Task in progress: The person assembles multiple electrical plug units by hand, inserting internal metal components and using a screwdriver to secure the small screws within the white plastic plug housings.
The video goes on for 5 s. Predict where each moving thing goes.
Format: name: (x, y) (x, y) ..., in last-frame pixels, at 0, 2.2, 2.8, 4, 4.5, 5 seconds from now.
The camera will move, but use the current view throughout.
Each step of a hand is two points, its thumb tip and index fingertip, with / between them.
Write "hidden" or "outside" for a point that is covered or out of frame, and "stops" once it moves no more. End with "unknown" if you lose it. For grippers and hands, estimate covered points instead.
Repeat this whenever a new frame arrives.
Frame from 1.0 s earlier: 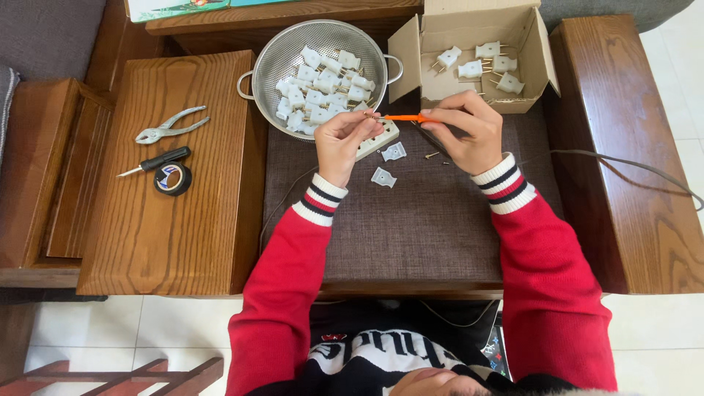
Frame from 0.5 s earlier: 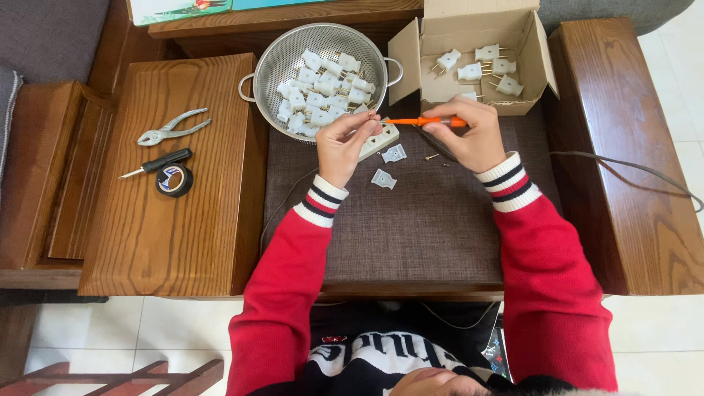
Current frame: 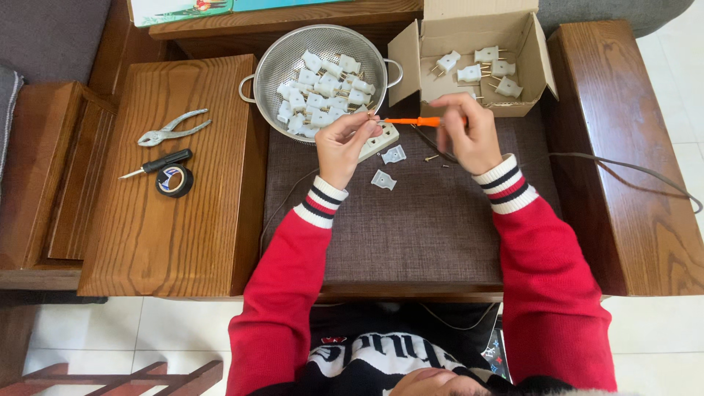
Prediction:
orange screwdriver: (420, 121) hidden (404, 174) (419, 120) (420, 98) (412, 112)
brass plug pin: (373, 119) (362, 109) (338, 99) (342, 105) (346, 107) (352, 110)
left hand: (374, 123)/(373, 113) (362, 113)/(358, 108) (339, 105)/(327, 78) (339, 112)/(334, 88) (348, 116)/(342, 91) (355, 118)/(351, 92)

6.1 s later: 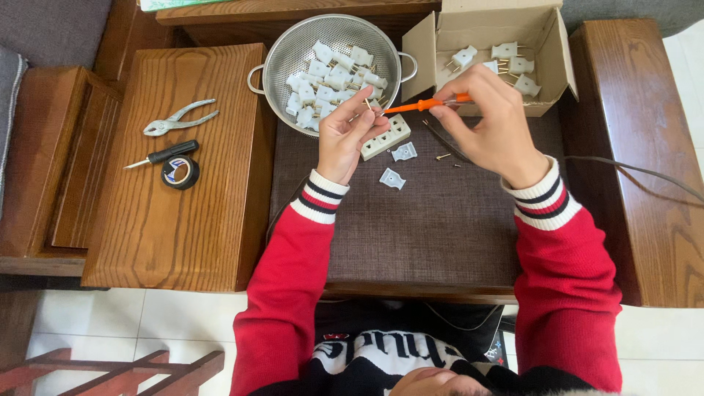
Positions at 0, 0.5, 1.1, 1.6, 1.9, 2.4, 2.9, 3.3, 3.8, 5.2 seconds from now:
orange screwdriver: (427, 105) (428, 108) (430, 106) (441, 86) (437, 89) (419, 125) (405, 175) (413, 173) (426, 112) (407, 115)
brass plug pin: (368, 106) (368, 105) (367, 105) (356, 105) (356, 106) (358, 109) (357, 104) (356, 102) stops
left hand: (371, 114)/(371, 90) (371, 113)/(370, 91) (368, 113)/(368, 90) (345, 106)/(353, 92) (346, 108)/(354, 93) (349, 110)/(354, 93) (352, 111)/(352, 90) (353, 111)/(350, 89) (354, 111)/(351, 92) (350, 105)/(345, 92)
right hand: (434, 104)/(441, 101) (445, 102)/(449, 89) (445, 109)/(447, 96) (458, 88)/(463, 84) (453, 92)/(456, 88) (426, 133)/(418, 121) (411, 179)/(401, 177) (422, 168)/(418, 170) (436, 115)/(427, 104) (416, 124)/(411, 111)

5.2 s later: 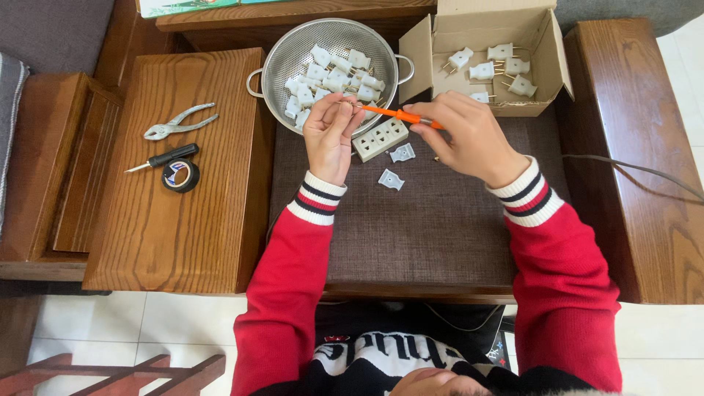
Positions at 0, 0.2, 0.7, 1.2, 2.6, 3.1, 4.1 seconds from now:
orange screwdriver: (403, 116) (404, 129) (390, 200) (392, 189) stops
brass plug pin: (351, 100) (353, 103) (350, 100) (360, 104) (376, 115) (374, 113) (380, 118)
gray electrical cord: (582, 156) (582, 156) (582, 156) (585, 153) (565, 158) (566, 159) (562, 153)
left hand: (347, 106)/(342, 94) (355, 104)/(349, 91) (354, 102)/(347, 89) (366, 107)/(359, 91) (381, 120)/(377, 104) (377, 117)/(374, 103) (385, 123)/(382, 108)
right hand: (413, 124)/(408, 111) (418, 140)/(410, 125) (398, 202)/(410, 197) (429, 135)/(437, 127) (406, 134)/(400, 117) (420, 121)/(409, 107) (411, 126)/(406, 123)

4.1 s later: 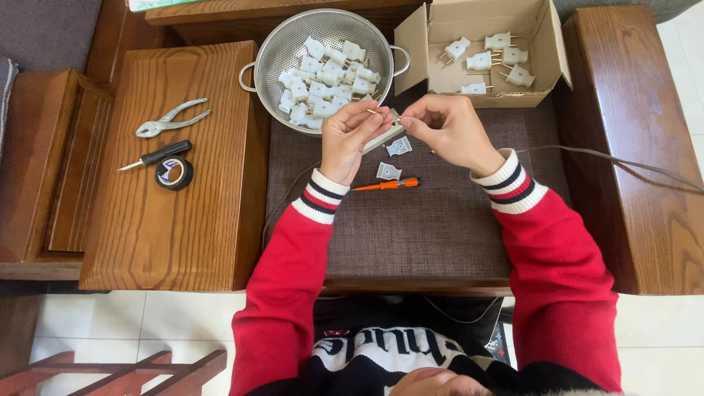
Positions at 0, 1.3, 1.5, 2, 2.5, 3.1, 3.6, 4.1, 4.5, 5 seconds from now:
brass plug pin: (375, 112) (372, 110) (376, 112) (380, 113) (382, 115) (385, 116) (379, 116) (380, 117) (378, 115) (353, 102)
gray electrical cord: (559, 146) (558, 148) (558, 146) (555, 143) (554, 142) (555, 148) (553, 156) (552, 153) (550, 157) (533, 153)
left hand: (380, 117)/(377, 102) (377, 114)/(374, 100) (380, 116)/(378, 103) (383, 118)/(381, 104) (387, 119)/(384, 105) (391, 120)/(388, 107) (386, 121)/(383, 107) (390, 123)/(392, 113) (386, 120)/(390, 110) (361, 107)/(364, 96)
right hand: (406, 120)/(401, 117) (406, 120)/(397, 118) (405, 121)/(398, 118) (403, 121)/(398, 118) (402, 121)/(398, 117) (400, 121)/(399, 120) (406, 116)/(403, 107) (402, 119)/(404, 111) (399, 121)/(403, 113) (393, 152)/(397, 154)

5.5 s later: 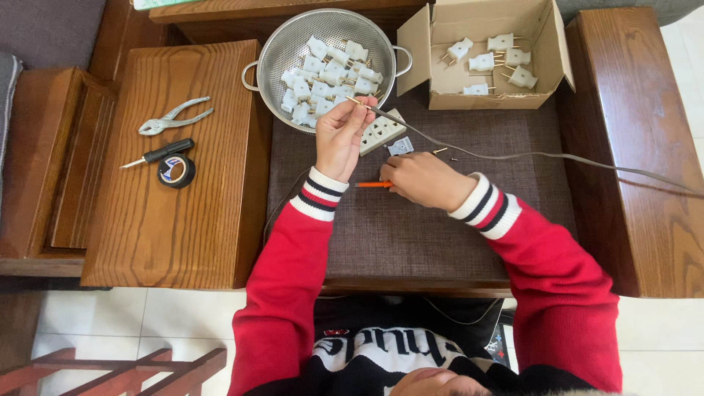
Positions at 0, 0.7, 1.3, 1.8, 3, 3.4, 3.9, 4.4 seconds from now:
orange screwdriver: (385, 184) (437, 88) (429, 106) (430, 108) (428, 99) stops
brass plug pin: (356, 101) (365, 103) (370, 106) (380, 110) (376, 109) stops
gray electrical cord: (532, 153) (562, 155) (558, 156) (556, 156) (554, 155) (557, 157) (553, 157) (563, 158)
left hand: (362, 106)/(366, 95) (371, 111)/(378, 104) (378, 113)/(382, 106) (384, 117)/(387, 110) (380, 116)/(382, 110) stops
right hand: (392, 188)/(394, 178) (438, 91)/(447, 88) (434, 100)/(441, 105) (436, 96)/(449, 99) (438, 88)/(456, 92) (444, 83)/(458, 96) (436, 91)/(457, 80) (433, 101)/(449, 91)

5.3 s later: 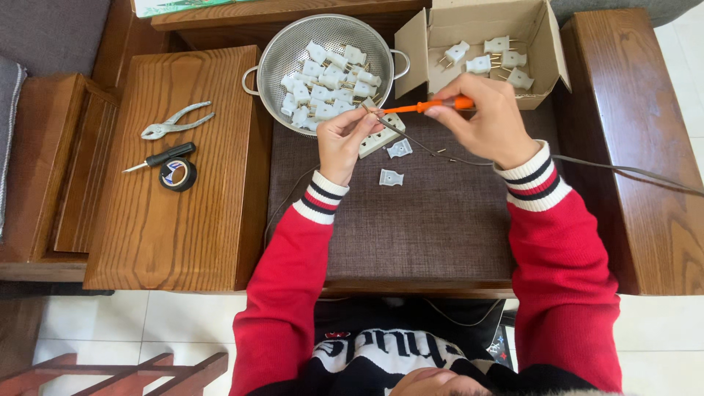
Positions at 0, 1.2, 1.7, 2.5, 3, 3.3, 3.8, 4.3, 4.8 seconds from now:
orange screwdriver: (425, 107) (412, 106) (372, 198) (374, 190) (374, 190) (374, 190) (374, 190) (374, 190) (380, 196)
brass plug pin: (370, 110) (360, 104) (353, 100) (362, 106) (364, 113) (375, 132) (375, 131) (370, 129) (368, 119)
brass plug pin: (439, 152) (439, 152) (439, 152) hidden hidden (400, 123) (393, 128) (378, 117) (367, 110)
gray electrical cord: (556, 156) (538, 154) (530, 152) (535, 135) (540, 154) (538, 152) (537, 151) (533, 156) (532, 156)
left hand: (374, 118)/(374, 109) (364, 107)/(366, 95) (360, 105)/(362, 95) (368, 109)/(368, 92) (380, 118)/(376, 99) (402, 134)/(397, 115) (392, 125)/(391, 115) (383, 118)/(384, 113) (374, 114)/(378, 111)
right hand: (424, 112)/(440, 103) (414, 110)/(415, 99) (379, 201)/(378, 197) (433, 145)/(429, 149) (402, 172)/(395, 170) (401, 117)/(400, 111) (395, 121)/(396, 118) (380, 169)/(392, 175) (385, 196)/(388, 188)

